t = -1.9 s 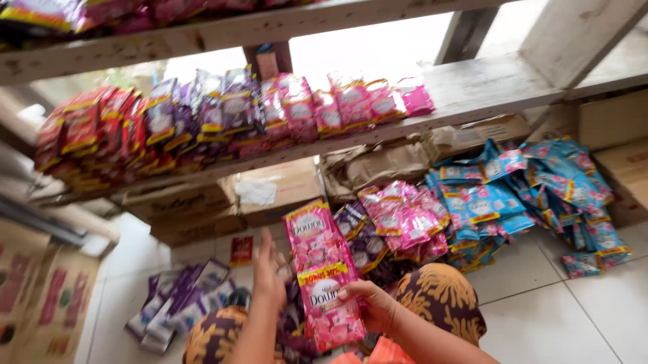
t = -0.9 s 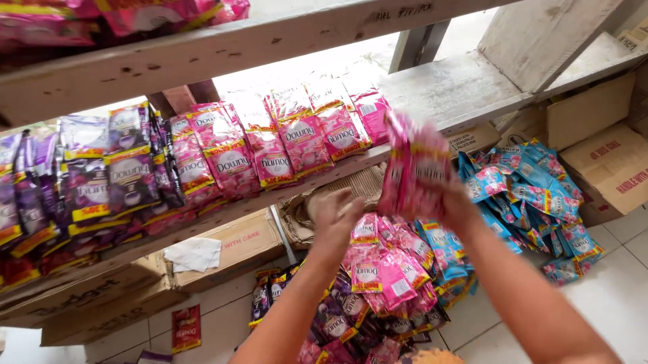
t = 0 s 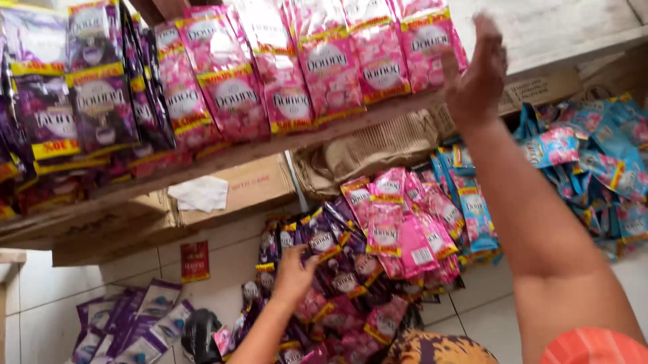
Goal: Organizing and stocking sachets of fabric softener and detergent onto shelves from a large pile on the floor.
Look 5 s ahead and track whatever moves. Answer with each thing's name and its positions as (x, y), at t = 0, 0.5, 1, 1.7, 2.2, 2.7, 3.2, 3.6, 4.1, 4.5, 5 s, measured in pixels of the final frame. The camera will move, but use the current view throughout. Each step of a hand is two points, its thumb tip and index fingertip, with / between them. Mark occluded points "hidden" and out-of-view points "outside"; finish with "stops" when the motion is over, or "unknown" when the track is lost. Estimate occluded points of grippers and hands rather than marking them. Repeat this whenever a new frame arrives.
folded bundle of pink Downy sachets: (405, 238) (398, 263) (415, 254) (406, 251) (413, 266) (376, 255) (150, 107) (162, 97) (173, 114) stops
folded bundle of pink Downy sachets: hidden hidden hidden hidden hidden hidden hidden (385, 269) (401, 260) (398, 252) (394, 252)
left hand: (315, 258)/(304, 245) (386, 292)/(373, 261) (423, 298)/(404, 250) (402, 292)/(403, 257) (412, 311)/(427, 290) (392, 357)/(409, 334) (180, 183)/(202, 136) (204, 163)/(200, 123) (411, 307)/(416, 269) (371, 280)/(382, 250) (388, 291)/(393, 278)
right hand: (435, 62)/(463, 40) (398, 281)/(405, 258) (442, 257)/(455, 244) (411, 275)/(413, 277) (429, 260)/(408, 264) (385, 251)/(375, 213) (188, 97)/(211, 53) (380, 220)/(376, 203) (413, 290)/(404, 282) (408, 286)/(418, 279) (404, 275)/(408, 263)

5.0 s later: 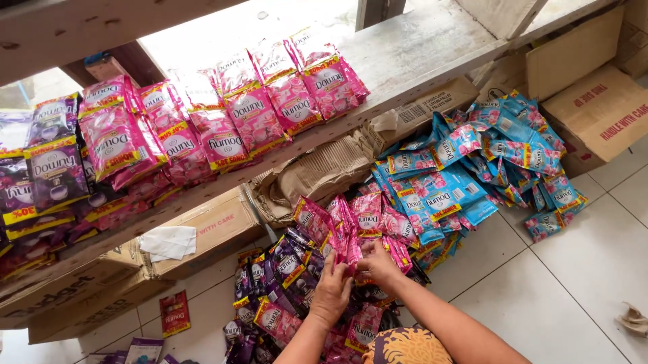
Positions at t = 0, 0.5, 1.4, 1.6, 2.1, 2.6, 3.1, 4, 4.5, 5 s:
folded bundle of pink Downy sachets: (342, 241) (347, 250) (167, 118) (166, 109) (164, 126) stops
long strip of pink Downy sachets: hidden (363, 251) (363, 251) (363, 251) (363, 251) (382, 243) (377, 256) (354, 357) outside outside
left hand: (343, 277)/(344, 264) (341, 267)/(330, 264) (134, 80)/(84, 68) (166, 122)/(149, 104) (265, 201)/(240, 174) (373, 283)/(383, 256) (358, 293)/(363, 260) (308, 350)/(281, 308) outside outside
right hand: (358, 261)/(362, 251) (359, 265)/(360, 247) (185, 124)/(183, 101) (198, 120)/(199, 101) (406, 230)/(409, 220) (391, 282)/(398, 270) (379, 292)/(382, 280) (398, 318)/(401, 308) outside outside

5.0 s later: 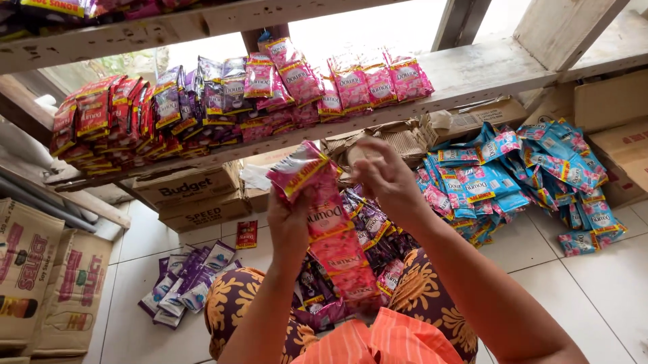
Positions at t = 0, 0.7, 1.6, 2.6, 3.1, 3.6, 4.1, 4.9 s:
long strip of pink Downy sachets: (324, 217) (294, 259) (345, 253) (356, 194) (326, 220) (302, 151) (246, 143) (261, 171)
right hand: (357, 168)/(355, 174) (397, 209)/(350, 212) (365, 240)/(342, 242) (364, 195)/(358, 189) (329, 216)/(325, 190) (319, 225)/(312, 207) (342, 218)/(341, 206) (335, 242)/(329, 226)

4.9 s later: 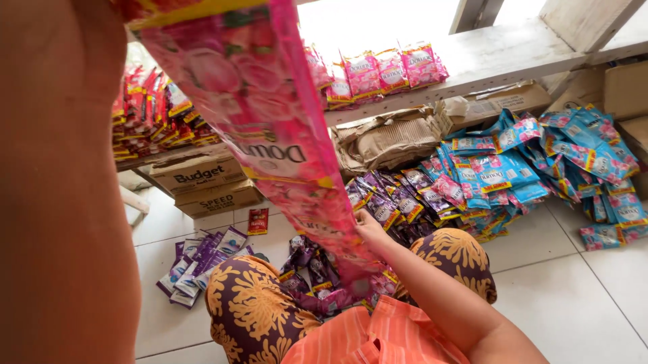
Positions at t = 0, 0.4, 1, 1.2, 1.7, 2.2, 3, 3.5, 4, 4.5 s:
long strip of pink Downy sachets: (278, 157) (299, 148) (317, 168) (329, 167) (328, 178) (321, 183) (307, 169) (293, 179) (342, 257) (356, 240)
left hand: outside/(238, 4) (276, 21)/(267, 31) (252, 151)/(248, 132) (278, 203)/(277, 168) (305, 137)/(288, 121) (314, 148)/(304, 113) (279, 40)/(270, 30) (246, 81)/(238, 77) (324, 251)/(332, 235) (344, 266)/(377, 240)
right hand: (349, 231)/(344, 215) (331, 232)/(331, 206) (347, 127)/(343, 120) (352, 104)/(348, 96) (338, 124)/(334, 104) (333, 151)/(315, 124) (324, 199)/(318, 172) (326, 230)/(317, 218) (332, 228)/(340, 209) (357, 168)/(362, 158)

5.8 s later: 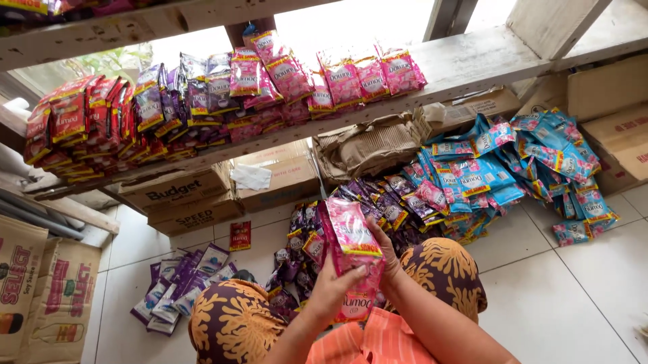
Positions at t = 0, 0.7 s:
long strip of pink Downy sachets: (351, 258) (347, 232)
left hand: (361, 266)/(359, 248) (352, 256)/(315, 230)

